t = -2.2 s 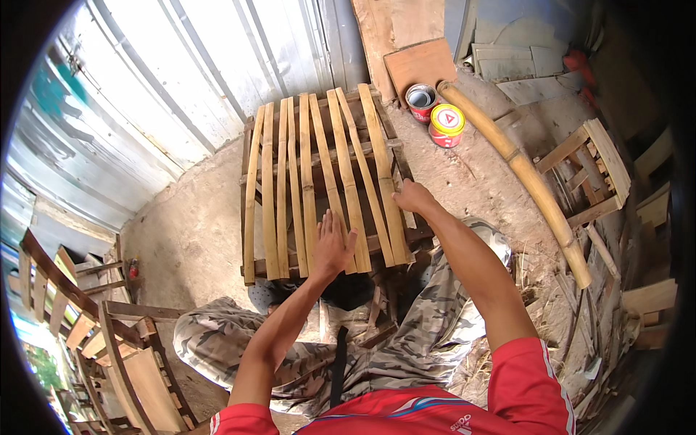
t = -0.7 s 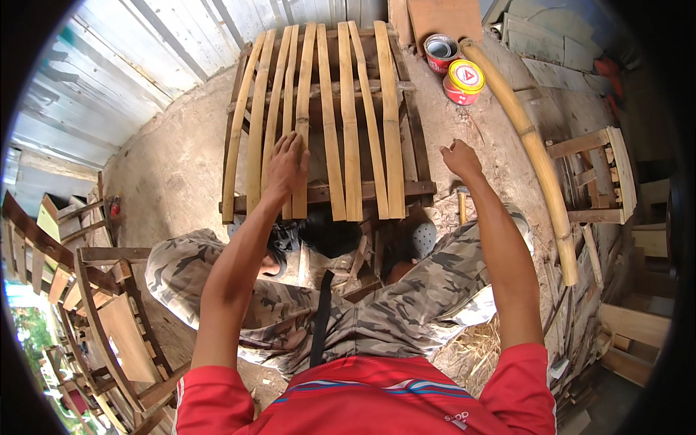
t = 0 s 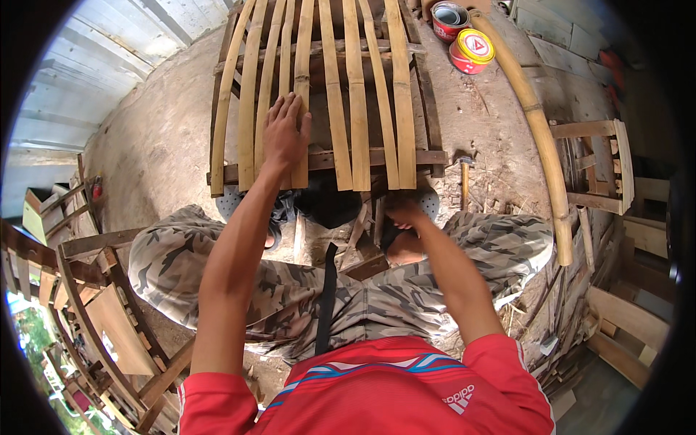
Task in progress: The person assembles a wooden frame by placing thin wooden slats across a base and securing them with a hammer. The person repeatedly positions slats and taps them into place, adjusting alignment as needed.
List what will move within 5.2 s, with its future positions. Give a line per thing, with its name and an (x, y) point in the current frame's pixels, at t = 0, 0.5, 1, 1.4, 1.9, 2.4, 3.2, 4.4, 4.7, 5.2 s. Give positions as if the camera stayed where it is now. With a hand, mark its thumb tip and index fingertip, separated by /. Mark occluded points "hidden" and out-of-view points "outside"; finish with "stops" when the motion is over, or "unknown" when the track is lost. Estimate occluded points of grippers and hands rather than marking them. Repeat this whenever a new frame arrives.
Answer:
wooden-handled claw hammer: (464, 185) (464, 185) (465, 185) (454, 183) (475, 105) (402, 204) (398, 225) (409, 224) stops
left hand: (308, 114)/(300, 96) (303, 126)/(295, 110) (296, 129)/(288, 112) (294, 130)/(286, 113) (307, 118)/(301, 119) (330, 224)/(327, 222) (339, 220)/(338, 221) (322, 203)/(324, 202) (323, 199)/(329, 199) (329, 199)/(335, 198)
right hand: (392, 214)/(394, 220) (401, 202)/(404, 202) (455, 186)/(466, 182) (446, 172)/(454, 181) (453, 83)/(461, 93) (398, 220)/(407, 206) (392, 245)/(398, 238) (400, 240)/(401, 241) stops

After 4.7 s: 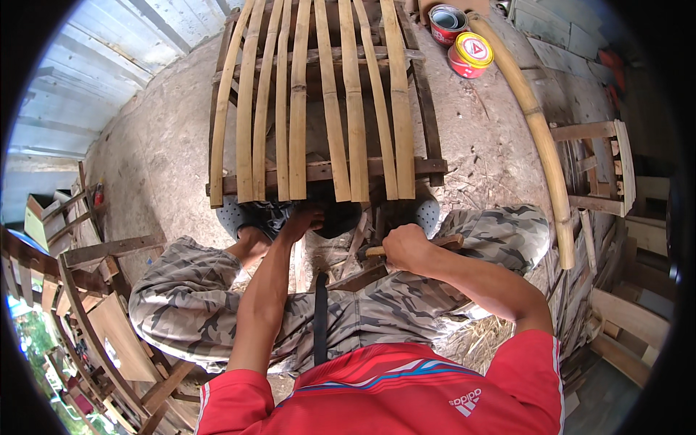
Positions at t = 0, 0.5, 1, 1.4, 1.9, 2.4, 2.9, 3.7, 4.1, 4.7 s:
wooden-handled claw hammer: (405, 247) (406, 248) (407, 247) (406, 252) (398, 256) (395, 254) (393, 257) (395, 99) (339, 57) (335, 59)
left hand: (319, 206)/(325, 205) (325, 206)/(331, 204) (322, 203)/(327, 199) (325, 240)/(328, 240) (301, 150)/(300, 148) (297, 54)/(295, 53) (299, 51)/(297, 49) stops
right hand: (396, 254)/(398, 254) (397, 255)/(398, 254) (397, 255)/(397, 254) (396, 262)/(395, 258) (389, 266)/(390, 265) (382, 271)/(390, 261) (375, 277)/(386, 263) (372, 98)/(386, 95) (315, 47)/(328, 47) (312, 48)/(324, 48)

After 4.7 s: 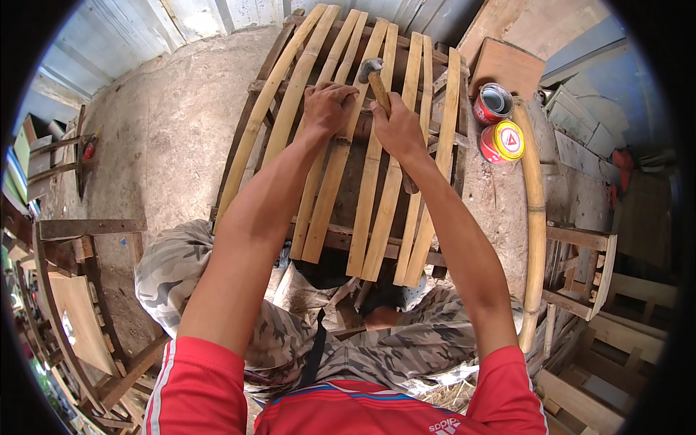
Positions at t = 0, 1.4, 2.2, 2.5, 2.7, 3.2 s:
wooden-handled claw hammer: (390, 123) (391, 119) (394, 124) (393, 129) (394, 109) (389, 126)
left hand: (354, 98)/(354, 92) (352, 97)/(353, 91) (350, 131)/(346, 116) (353, 137)/(349, 123) stops
right hand: (373, 104)/(382, 105) (373, 100)/(382, 102) (379, 104)/(387, 101) (375, 111)/(384, 107) (375, 93)/(384, 89) (374, 104)/(385, 100)

